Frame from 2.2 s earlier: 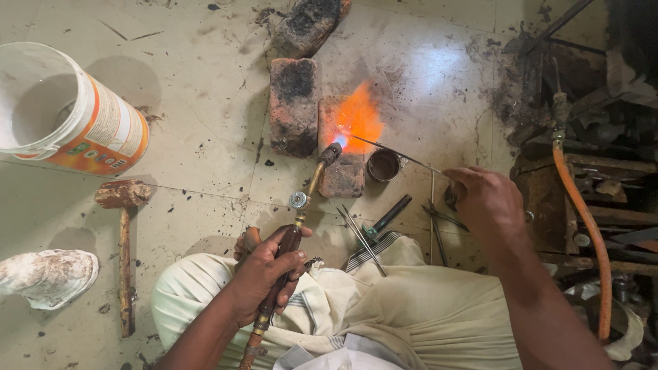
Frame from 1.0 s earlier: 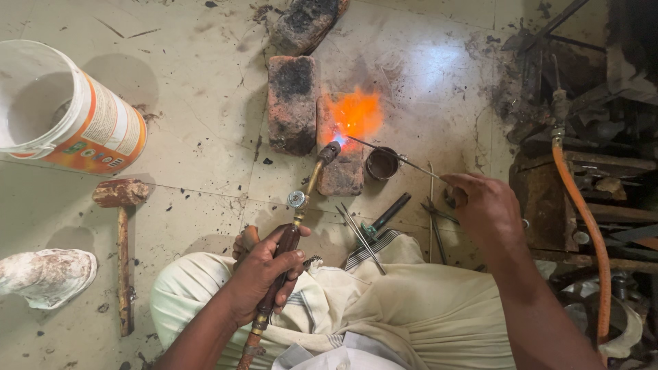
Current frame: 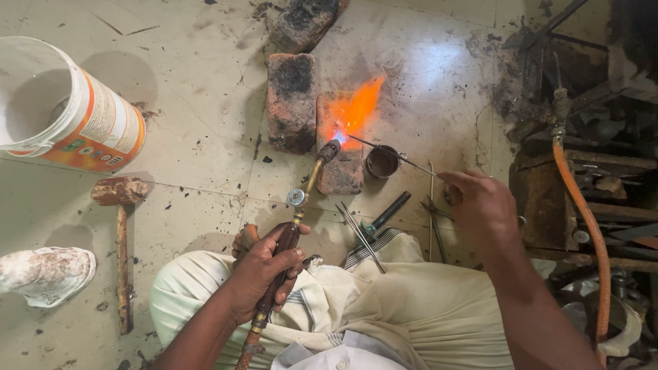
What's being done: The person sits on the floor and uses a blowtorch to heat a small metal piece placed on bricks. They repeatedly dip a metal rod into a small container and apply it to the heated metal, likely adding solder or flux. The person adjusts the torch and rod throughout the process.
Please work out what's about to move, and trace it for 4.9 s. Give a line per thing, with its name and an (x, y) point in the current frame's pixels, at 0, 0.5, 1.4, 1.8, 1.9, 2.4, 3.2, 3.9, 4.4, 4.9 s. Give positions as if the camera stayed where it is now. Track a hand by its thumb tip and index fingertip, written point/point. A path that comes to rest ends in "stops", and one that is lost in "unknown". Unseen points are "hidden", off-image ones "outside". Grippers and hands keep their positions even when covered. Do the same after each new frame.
right hand: (454, 190)/(442, 174) (459, 176)/(446, 165) (449, 182)/(436, 167) (462, 187)/(453, 174) (462, 188)/(452, 176) (455, 186)/(444, 172) (452, 184)/(440, 171) stops

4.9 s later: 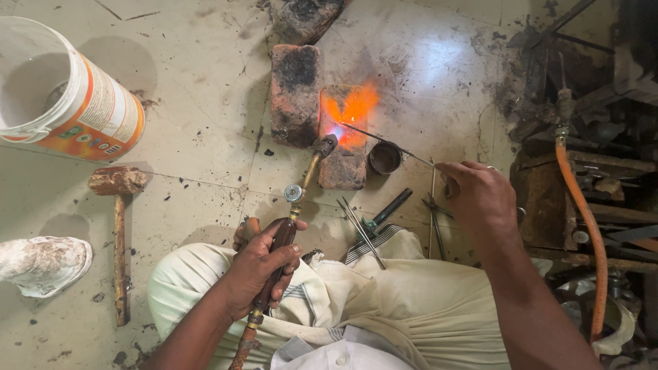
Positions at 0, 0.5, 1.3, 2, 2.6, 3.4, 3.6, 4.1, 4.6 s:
right hand: (451, 180)/(438, 165) (438, 174)/(429, 163) (457, 181)/(447, 169) (452, 179)/(441, 165) (448, 184)/(436, 169) (446, 185)/(432, 171) (446, 183)/(434, 171) (436, 178)/(424, 166) (447, 179)/(437, 167)

